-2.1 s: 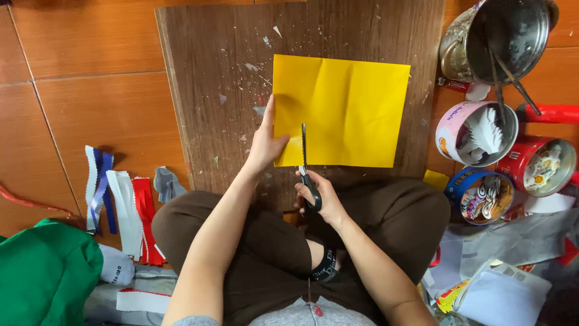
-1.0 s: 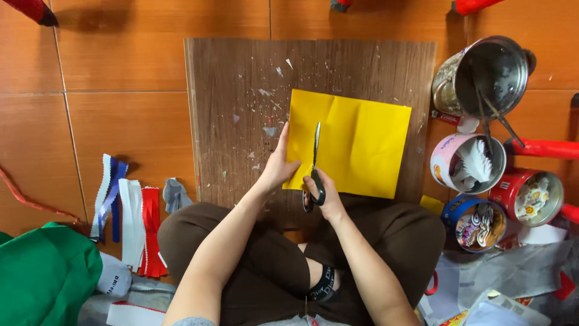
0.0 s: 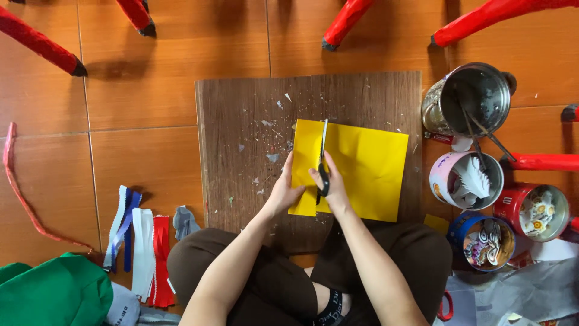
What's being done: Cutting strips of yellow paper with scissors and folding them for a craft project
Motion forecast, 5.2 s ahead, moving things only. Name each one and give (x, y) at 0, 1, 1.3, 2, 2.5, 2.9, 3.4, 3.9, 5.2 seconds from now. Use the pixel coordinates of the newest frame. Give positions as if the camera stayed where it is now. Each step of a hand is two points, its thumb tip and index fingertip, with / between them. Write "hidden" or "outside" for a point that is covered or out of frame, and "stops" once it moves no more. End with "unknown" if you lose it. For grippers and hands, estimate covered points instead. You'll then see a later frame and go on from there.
black-handled pinking shears: (321, 166) (294, 191) (314, 176) (305, 210) (303, 210) (302, 206) (304, 204) (306, 202) (301, 260)
stack of yellow zigzag-edged paper strips: (306, 168) (282, 161) (285, 145) (283, 142) (284, 144) (290, 147) (289, 150) (289, 164) (274, 229)
left hand: (305, 186)/(292, 149) (283, 169)/(293, 157) (265, 154)/(282, 157) (292, 174)/(278, 156) (292, 173)/(280, 156) (293, 181)/(283, 161) (295, 182)/(283, 162) (290, 179)/(276, 152) (280, 222)/(250, 190)
right hand: (307, 168)/(323, 149) (282, 204)/(295, 181) (296, 189)/(322, 170) (293, 232)/(299, 207) (291, 228)/(295, 214) (295, 222)/(295, 207) (293, 218)/(296, 207) (295, 214)/(302, 201) (283, 280)/(286, 240)

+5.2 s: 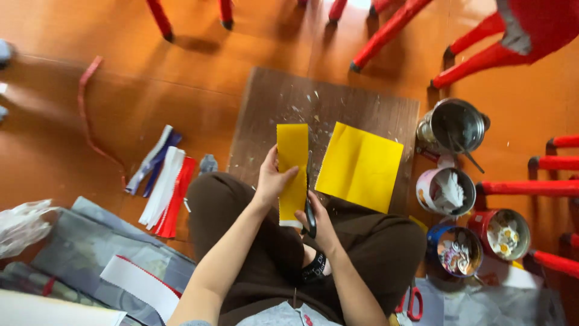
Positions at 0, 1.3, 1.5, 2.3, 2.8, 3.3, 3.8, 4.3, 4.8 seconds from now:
black-handled pinking shears: (308, 201) (305, 221) (312, 211) (313, 197) (289, 257) (281, 261) (285, 260) (285, 252) (282, 270)
stack of yellow zigzag-edged paper strips: (292, 174) (285, 209) (291, 204) (293, 199) (262, 209) (257, 211) (255, 215) (255, 210) (256, 201)
left hand: (299, 168)/(282, 139) (294, 181)/(280, 146) (300, 183)/(289, 149) (295, 175)/(288, 146) (254, 198)/(261, 164) (247, 201)/(254, 168) (244, 202)/(249, 169) (245, 198)/(247, 168) (240, 197)/(261, 180)
right hand: (292, 210)/(299, 186) (287, 232)/(297, 202) (289, 226)/(301, 194) (299, 210)/(307, 191) (286, 305)/(280, 240) (277, 312)/(273, 244) (278, 305)/(274, 242) (276, 288)/(275, 241) (298, 317)/(267, 258)

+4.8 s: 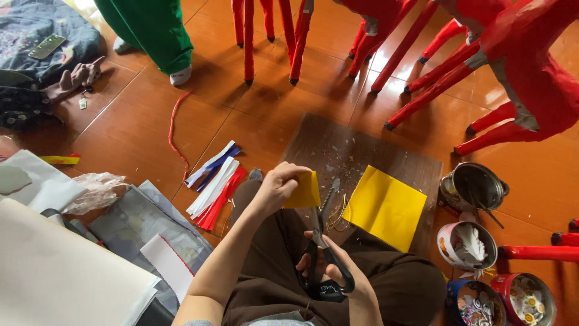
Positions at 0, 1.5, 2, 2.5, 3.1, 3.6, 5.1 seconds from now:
black-handled pinking shears: (320, 237) (319, 237) (322, 231) (345, 219) (413, 233) (426, 217) (424, 229)
stack of yellow zigzag-edged paper strips: (303, 190) (308, 205) (308, 204) (306, 189) (272, 212) (267, 210) (281, 195)
left hand: (292, 184)/(311, 174) (301, 194)/(315, 187) (302, 193)/(315, 186) (298, 178)/(303, 165) (290, 193)/(292, 181) (292, 192)/(297, 179) (300, 177)/(303, 167)
right hand: (331, 268)/(305, 233) (321, 261)/(310, 247) (319, 258)/(316, 227) (334, 229)/(344, 216) (409, 240)/(421, 229) (423, 236)/(426, 222) (331, 218)/(329, 214)

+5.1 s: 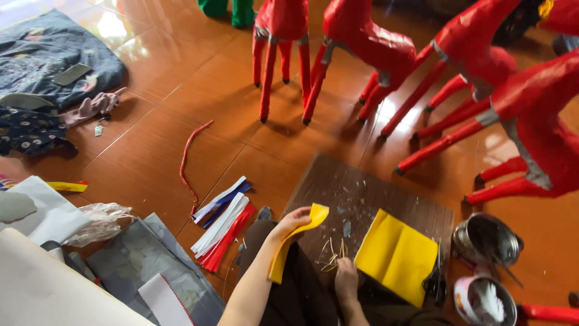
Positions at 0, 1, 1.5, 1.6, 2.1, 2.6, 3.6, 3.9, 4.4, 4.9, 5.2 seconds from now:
stack of yellow zigzag-edged paper strips: (291, 237) (287, 247) (280, 244) (280, 243) (290, 248) (289, 244) (321, 260) (319, 242) (295, 228) (322, 228) (326, 228)
bunch of thin yellow paper trimmings: (335, 254) (340, 251) (333, 251) (333, 251) outside hidden hidden hidden hidden hidden hidden
left hand: (312, 220)/(315, 210) (307, 227)/(308, 218) (302, 223)/(306, 215) (303, 223)/(306, 215) (310, 226)/(312, 218) (307, 226)/(308, 217) (324, 248)/(339, 251) (323, 255)/(337, 252) (305, 236)/(308, 238) (317, 249)/(320, 249) (323, 262)/(325, 257)
right hand: (340, 263)/(338, 259) (316, 266)/(344, 256) (327, 262)/(329, 262) (328, 258)/(328, 260) outside outside (322, 281)/(319, 270) (316, 279)/(311, 279) (309, 278)/(308, 279) (321, 270)/(313, 274) (323, 271)/(316, 282)

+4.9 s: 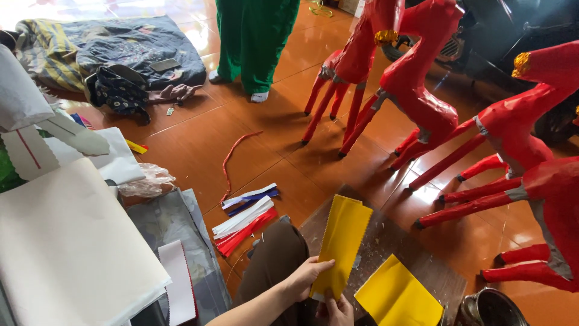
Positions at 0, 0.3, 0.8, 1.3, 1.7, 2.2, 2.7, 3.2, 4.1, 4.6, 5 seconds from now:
stack of yellow zigzag-edged paper strips: (341, 247) (346, 248) (349, 250) (346, 263) (345, 268) (345, 263) (332, 242) (332, 241) (327, 238) (330, 238) (325, 238)
left hand: (334, 262)/(336, 264) (337, 276)/(339, 273) (337, 282)/(336, 279) (331, 295)/(330, 288) (334, 281)/(330, 290) (335, 275)/(331, 282) (325, 266)/(327, 264) (325, 265)/(328, 260) (323, 263)/(328, 263) (330, 269)/(334, 266) (327, 271)/(327, 263)
right hand: (329, 288)/(319, 291) (331, 289)/(322, 297) (328, 290)/(323, 305) (345, 293)/(342, 293) (345, 295)/(340, 300) (346, 289)/(340, 289) (316, 269)/(333, 243) (326, 275)/(332, 258) (332, 274)/(341, 258) (332, 275)/(351, 258) (328, 276)/(354, 259)

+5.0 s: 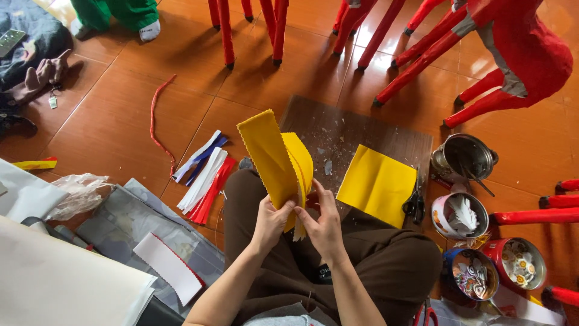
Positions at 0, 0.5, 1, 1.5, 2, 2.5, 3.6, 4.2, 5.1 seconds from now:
stack of yellow zigzag-edged paper strips: (280, 170) (279, 168) (278, 166) (293, 168) (310, 175) (326, 181) (331, 194) (330, 195) (334, 189)
left hand: (296, 198)/(293, 191) (301, 196)/(300, 187) (297, 192)/(295, 192) (305, 199)/(306, 199) (307, 200)/(306, 198) (318, 195)/(314, 193) (331, 201)/(324, 200) (311, 194)/(312, 197) (331, 190)/(327, 192)
right hand: (295, 207)/(315, 178) (304, 200)/(309, 181) (302, 202)/(304, 184) (310, 208)/(308, 184) (333, 196)/(334, 185) (351, 190)/(352, 191) (339, 206)/(339, 207) (349, 207)/(361, 195) (333, 200)/(333, 202)

